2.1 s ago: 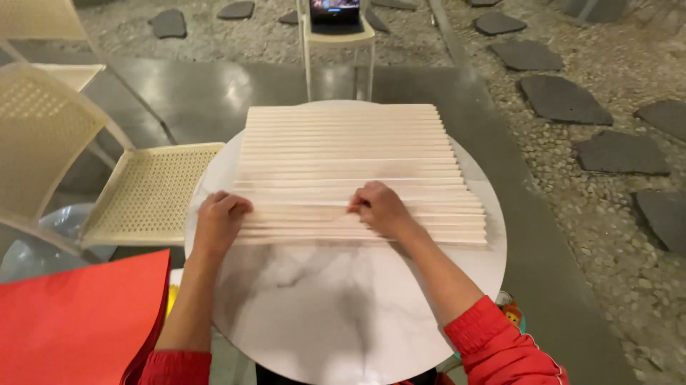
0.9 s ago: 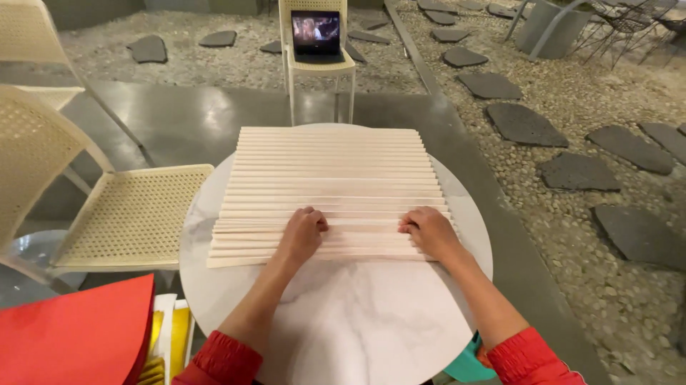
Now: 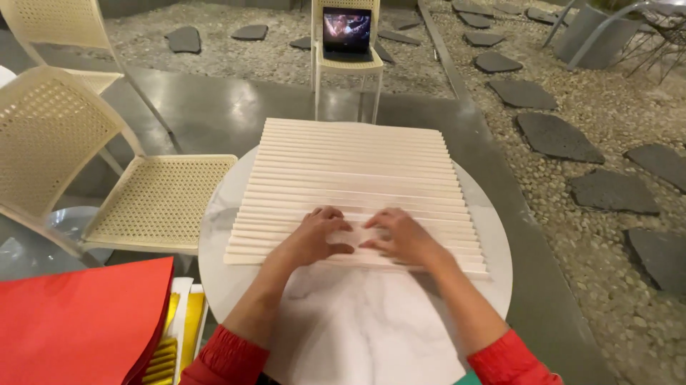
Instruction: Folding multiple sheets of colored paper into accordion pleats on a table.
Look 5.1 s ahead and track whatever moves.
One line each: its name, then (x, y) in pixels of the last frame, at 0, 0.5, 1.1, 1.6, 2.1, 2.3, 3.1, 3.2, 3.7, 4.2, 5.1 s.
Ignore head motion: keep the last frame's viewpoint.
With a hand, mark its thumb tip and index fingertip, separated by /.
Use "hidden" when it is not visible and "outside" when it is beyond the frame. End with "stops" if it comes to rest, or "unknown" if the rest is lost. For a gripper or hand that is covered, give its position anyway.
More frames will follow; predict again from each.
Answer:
cream pleated paper sheet: (355, 195) (355, 188) (357, 190) (357, 187) (357, 181) (359, 181) (367, 185) (368, 186) (366, 188) (360, 185) (346, 177)
left hand: (351, 251)/(349, 230) (353, 242)/(351, 233) (349, 244)/(346, 234) (342, 241)/(344, 234) (344, 227)/(343, 227) (345, 227)/(343, 226) (294, 223)/(293, 226) (283, 223)/(285, 228) (247, 222)/(252, 219) (342, 229)/(342, 233) (330, 216)/(332, 221)
right hand: (364, 246)/(366, 229) (360, 241)/(356, 227) (358, 244)/(360, 229) (360, 239)/(358, 233) (354, 228)/(358, 228) (357, 226)/(361, 227) (363, 229)/(370, 229) (362, 229)/(369, 230) (362, 229)/(369, 229) (375, 232)/(379, 230) (445, 226)/(450, 225)

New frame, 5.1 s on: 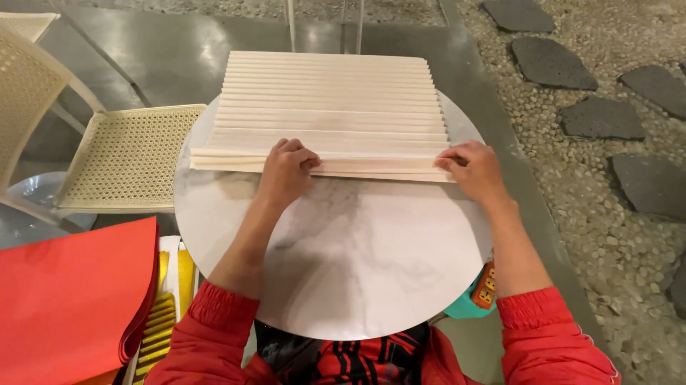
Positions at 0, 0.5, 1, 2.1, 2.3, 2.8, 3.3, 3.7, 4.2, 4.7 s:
left hand: (313, 160)/(315, 165) (339, 192)/(339, 167) (319, 184)/(319, 179) (334, 182)/(330, 158) (337, 188)/(319, 153) (327, 165)/(320, 158) (311, 161)/(300, 162) (235, 164)/(231, 168) (299, 176)/(293, 159) (332, 168)/(325, 166)
right hand: (435, 161)/(440, 161) (369, 203)/(370, 169) (374, 172)/(369, 161) (325, 188)/(323, 195) (338, 183)/(345, 151) (344, 161)/(349, 157) (335, 162)/(340, 160) (336, 165)/(341, 161) (333, 166)/(339, 162) (379, 168)/(383, 163)

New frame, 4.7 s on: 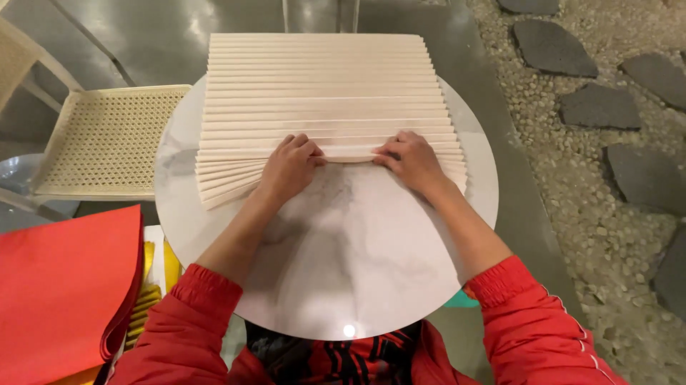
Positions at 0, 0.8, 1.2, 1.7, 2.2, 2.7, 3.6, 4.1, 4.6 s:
cream pleated paper sheet: (325, 105) (322, 113) (325, 118) (327, 124) (329, 128) (332, 127) (333, 131) (329, 132) (326, 128)
left hand: (325, 160)/(317, 157) (326, 154)/(319, 154) (323, 162)/(317, 137) (324, 154)/(318, 149) (322, 157)/(323, 156) (304, 154)/(305, 153) (217, 158)/(219, 159) (321, 159)/(317, 155) (321, 156)/(319, 156)
right hand: (374, 160)/(379, 154) (388, 150)/(392, 140) (341, 171)/(342, 140) (335, 158)/(339, 148) (336, 156)/(335, 154) (336, 153)/(341, 151) (335, 156)/(339, 156) (329, 157)/(332, 155) (367, 159)/(373, 155)

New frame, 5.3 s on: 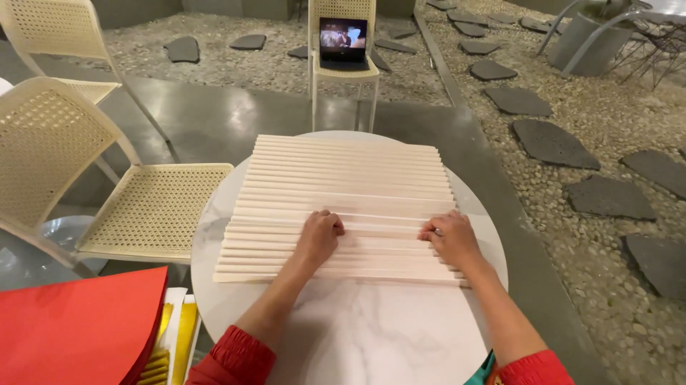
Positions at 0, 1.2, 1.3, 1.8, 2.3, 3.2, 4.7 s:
left hand: (340, 230)/(339, 232) (343, 229)/(340, 210) (342, 235)/(337, 213) (339, 229)/(336, 214) (331, 228)/(332, 220) (324, 216)/(324, 217) (339, 226)/(338, 224)
right hand: (417, 237)/(423, 235) (364, 226)/(363, 212) (354, 227)/(355, 211) (352, 230)/(352, 214) (349, 225)/(351, 219) (349, 218)/(353, 218) (358, 227)/(363, 225)

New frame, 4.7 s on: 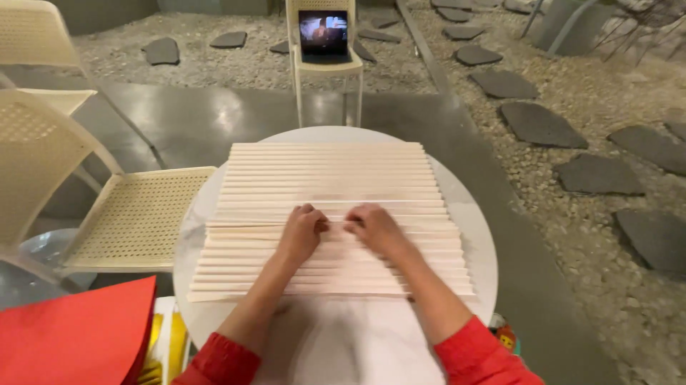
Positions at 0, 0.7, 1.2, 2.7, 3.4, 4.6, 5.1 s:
left hand: (326, 225)/(324, 223) (324, 227)/(325, 230) (321, 225)/(323, 229) (326, 228)/(322, 213) (323, 217)/(325, 214) (233, 217)/(232, 218) (318, 225)/(314, 222)
right hand: (343, 225)/(348, 223) (372, 230)/(376, 225) (422, 229)/(424, 227) (338, 229)/(340, 211) (337, 216)/(342, 216) (331, 217)/(336, 216) (356, 228)/(362, 221)

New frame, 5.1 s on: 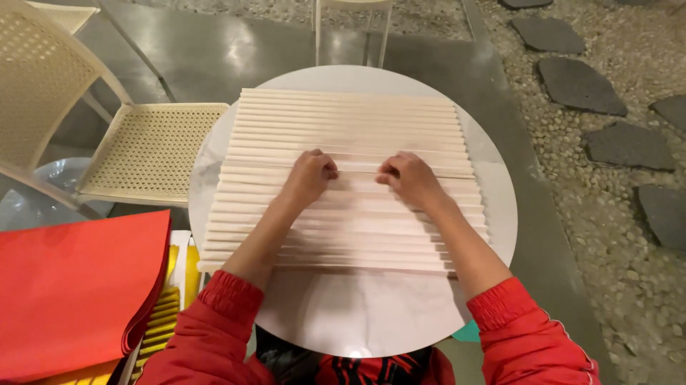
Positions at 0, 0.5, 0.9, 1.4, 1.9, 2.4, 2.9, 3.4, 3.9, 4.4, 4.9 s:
cream pleated paper sheet: (346, 180) (349, 179) (344, 179) (346, 187) (347, 189) (349, 190) (351, 192) (352, 195) (353, 196) (344, 197) (343, 194)
left hand: (337, 174)/(333, 171) (333, 170)/(333, 173) (327, 170)/(331, 174) (340, 167)/(338, 149) (341, 174)/(339, 158) (336, 169)/(337, 165) (306, 163)/(306, 162) (273, 164)/(274, 165) (242, 163)/(244, 162) (329, 170)/(327, 167) (332, 168)/(332, 171)
right hand: (377, 180)/(383, 173) (395, 180)/(400, 177) (439, 183)/(444, 178) (387, 165)/(387, 157) (353, 177)/(357, 160) (348, 165)/(353, 165) (350, 165)/(357, 165) (351, 168)/(357, 167) (354, 169)/(359, 168) (345, 168)/(350, 168) (389, 176)/(395, 172)

